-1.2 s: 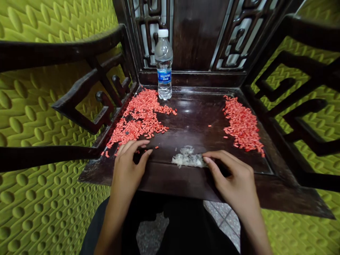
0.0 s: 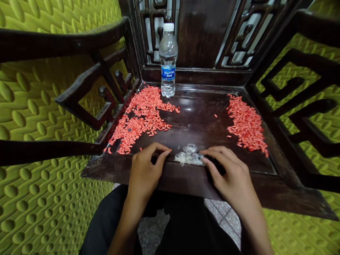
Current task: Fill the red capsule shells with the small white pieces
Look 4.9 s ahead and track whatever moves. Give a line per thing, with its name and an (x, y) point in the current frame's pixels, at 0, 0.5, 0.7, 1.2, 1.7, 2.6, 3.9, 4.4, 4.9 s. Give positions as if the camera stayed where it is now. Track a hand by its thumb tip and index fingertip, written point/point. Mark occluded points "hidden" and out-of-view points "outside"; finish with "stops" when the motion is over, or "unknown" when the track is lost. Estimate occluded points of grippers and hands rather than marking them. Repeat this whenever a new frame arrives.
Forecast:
red capsule shell: (171, 150) (169, 148) (168, 146) (174, 154) hidden hidden (190, 156) (195, 157) (193, 156)
left hand: (168, 150)/(170, 152) (167, 149)/(172, 148) (168, 148)/(170, 147) (173, 152)/(170, 154) (172, 152)/(169, 155) (173, 152)/(174, 149) (192, 157)/(191, 155) (195, 159)/(197, 158) (195, 159)/(195, 157)
right hand: (205, 158)/(200, 154) (211, 136)/(205, 130) (204, 132)/(204, 120) (206, 136)/(200, 135) (184, 167)/(178, 159) (184, 157)/(185, 161) (200, 156)/(199, 156) (202, 157)/(202, 163) (201, 157)/(201, 158)

